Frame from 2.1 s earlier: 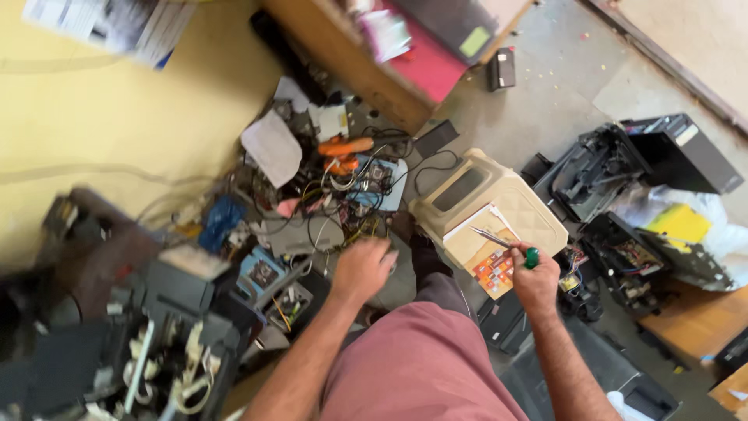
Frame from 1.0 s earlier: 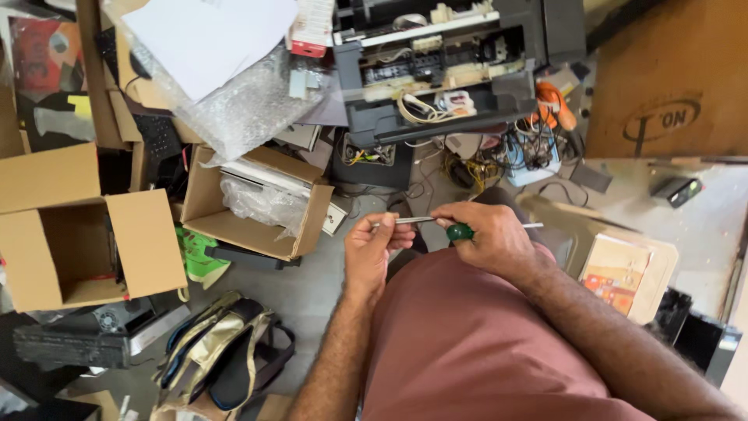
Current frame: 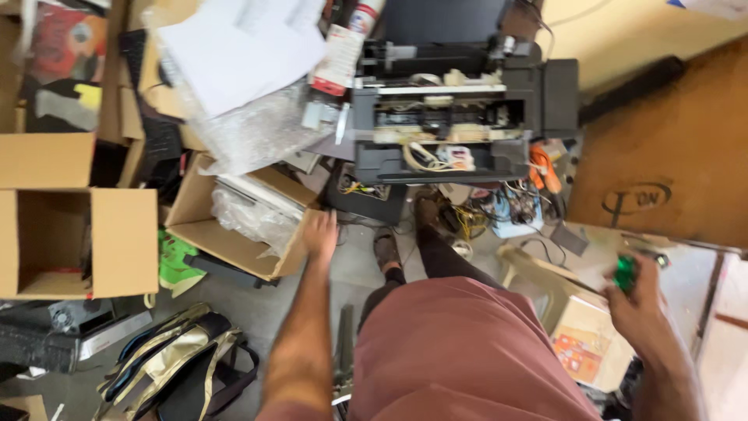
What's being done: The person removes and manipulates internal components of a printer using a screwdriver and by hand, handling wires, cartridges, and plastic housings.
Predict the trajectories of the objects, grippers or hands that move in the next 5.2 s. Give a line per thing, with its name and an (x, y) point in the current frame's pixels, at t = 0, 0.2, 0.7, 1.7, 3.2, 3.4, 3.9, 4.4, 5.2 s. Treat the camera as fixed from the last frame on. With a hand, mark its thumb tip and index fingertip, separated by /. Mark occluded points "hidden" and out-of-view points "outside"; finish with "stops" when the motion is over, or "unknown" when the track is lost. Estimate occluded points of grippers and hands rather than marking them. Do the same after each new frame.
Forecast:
green-handled screwdriver: (624, 272) (638, 210) (530, 114) (480, 120) (455, 112) (446, 116) (468, 107) (486, 101) (503, 94)
left hand: (332, 217)/(336, 209) (358, 333)/(340, 340) (354, 355)/(343, 353) (375, 357)/(364, 361) (404, 350)/(401, 357) (408, 355)/(407, 358) (381, 346)/(377, 351) (372, 343)/(364, 347) (368, 331)/(358, 334)
right hand: (606, 279)/(622, 252) (625, 215)/(660, 176) (526, 118)/(541, 95) (479, 125)/(487, 106) (450, 95)/(452, 85) (459, 96)/(453, 91) (477, 103)/(470, 89) (490, 92)/(495, 74) (510, 94)/(504, 77)

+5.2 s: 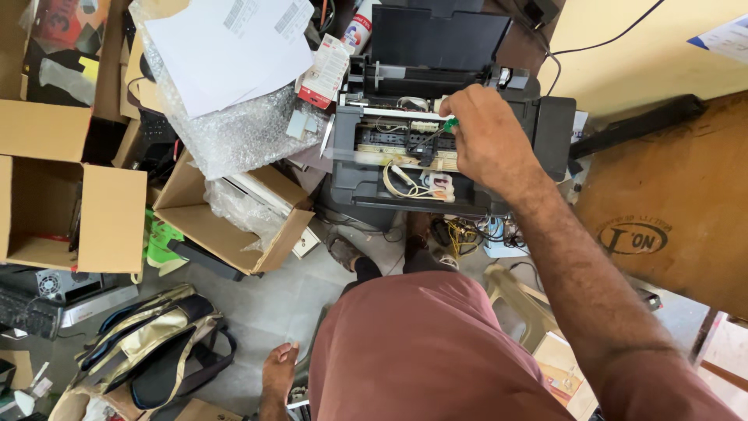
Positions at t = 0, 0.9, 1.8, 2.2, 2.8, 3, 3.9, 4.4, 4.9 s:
green-handled screwdriver: (445, 127) (461, 121) (293, 290) (302, 392) (321, 383) (323, 382) (344, 394) (350, 397) (353, 407)
left hand: (297, 341)/(289, 341) (302, 335)/(294, 335) (294, 304)/(291, 306) (309, 394)/(310, 407) (329, 389)/(332, 393) (331, 390)/(334, 393) (351, 399)/(356, 402) (357, 402)/(362, 408) (360, 412)/(365, 414)
right hand: (454, 129)/(446, 110) (470, 122)/(464, 111) (426, 145)/(423, 141) (415, 161)/(415, 156) (412, 159)/(421, 150) (417, 169)/(424, 170) (421, 164)/(427, 163) (319, 176)/(319, 167) (285, 142)/(291, 136)

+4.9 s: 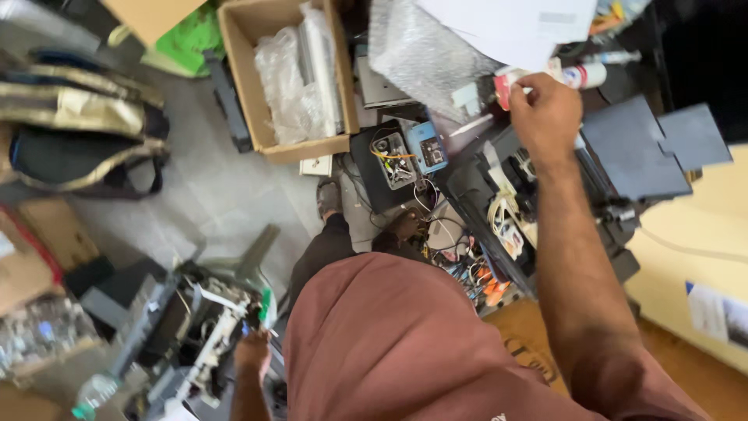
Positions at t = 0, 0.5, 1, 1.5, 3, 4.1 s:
green-handled screwdriver: (263, 317) (239, 177) (261, 194) (242, 182) (277, 201) (252, 225)
left hand: (267, 326)/(266, 331) (238, 186)/(231, 194) (253, 198)/(245, 201) (236, 192)/(234, 196) (271, 215)/(263, 216) (247, 236)/(244, 239)
right hand: (505, 92)/(509, 91) (485, 242)/(491, 239) (416, 330)/(422, 329) (463, 283)/(476, 270) (496, 275)/(497, 264) (496, 232)/(497, 228)

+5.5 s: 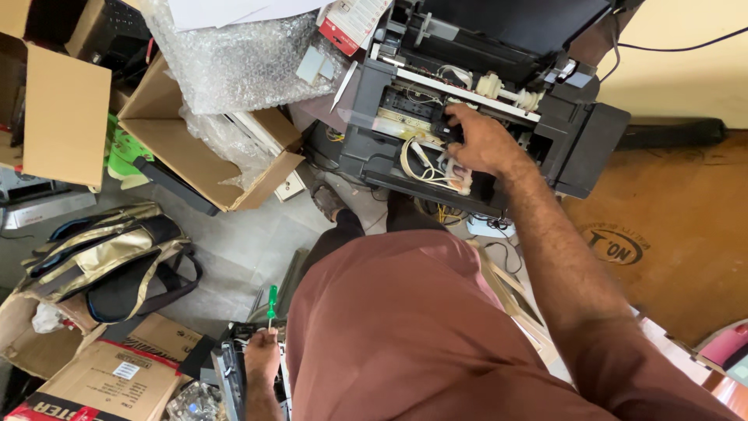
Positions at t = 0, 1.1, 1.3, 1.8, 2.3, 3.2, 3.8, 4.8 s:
green-handled screwdriver: (270, 317) (299, 312) (307, 311) (311, 315) (300, 309) (267, 321) hidden (239, 277)
metal tweezers: (344, 85) (344, 85) (344, 85) (344, 85) (344, 85) (342, 61) hidden (334, 232)
left hand: (273, 325)/(272, 332) (303, 324)/(306, 329) (310, 323)/(314, 328) (315, 328)/(319, 332) (304, 319)/(307, 325) (272, 327)/(278, 336) (283, 333)/(289, 337) (241, 288)/(242, 294)
right hand: (452, 147)/(449, 111) (451, 118)/(458, 112) (453, 117)/(460, 111) (453, 115)/(460, 107) (461, 110)/(465, 101) (311, 101)/(316, 102) (280, 121)/(286, 119) (334, 230)/(334, 217)

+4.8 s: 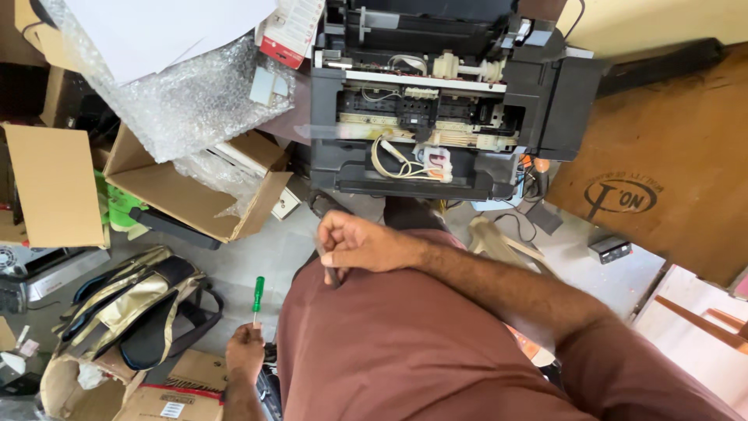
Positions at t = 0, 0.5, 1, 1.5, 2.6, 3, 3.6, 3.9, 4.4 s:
green-handled screwdriver: (256, 311) (266, 322) (279, 327) (294, 330) (293, 330) (286, 332) (263, 322) (261, 323) (275, 341)
metal tweezers: (327, 262) (361, 187) hidden hidden hidden (437, 106) (455, 135) (449, 149) (454, 144)
left hand: (259, 322)/(262, 327) (268, 336)/(269, 342) (284, 338)/(289, 344) (297, 341)/(303, 346) (298, 342)/(304, 347) (291, 343)/(295, 353) (266, 335)/(269, 342) (264, 336)/(265, 350) (277, 355)/(281, 368)
right hand: (328, 259)/(325, 245) (382, 193)/(365, 185) (428, 123)/(428, 121) (416, 116)/(418, 115) (415, 111)/(416, 115) (440, 112)/(443, 104) (456, 141)/(460, 132) (452, 153)/(456, 145) (463, 151)/(461, 139)

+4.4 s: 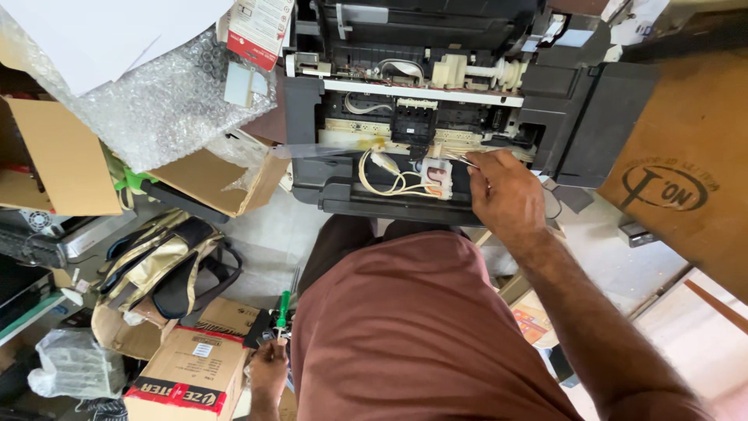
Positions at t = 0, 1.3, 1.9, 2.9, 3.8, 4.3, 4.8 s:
green-handled screwdriver: (280, 325) (303, 307) (291, 298) (288, 301) (282, 296) (292, 291) (295, 284)
metal tweezers: (460, 159) (409, 124) hidden hidden hidden (414, 87) (409, 89)
left hand: (283, 339)/(287, 350) (301, 313)/(309, 316) (294, 309)/(300, 314) (292, 311)/(296, 316) (284, 307)/(290, 309) (293, 302)/(296, 302) (299, 295)/(303, 298)
right hand: (472, 169)/(469, 153) (421, 135)/(422, 119) (413, 111)/(428, 102) (412, 106)/(425, 97) (419, 117)/(430, 111) (417, 102)/(420, 68) (413, 104)/(412, 66)

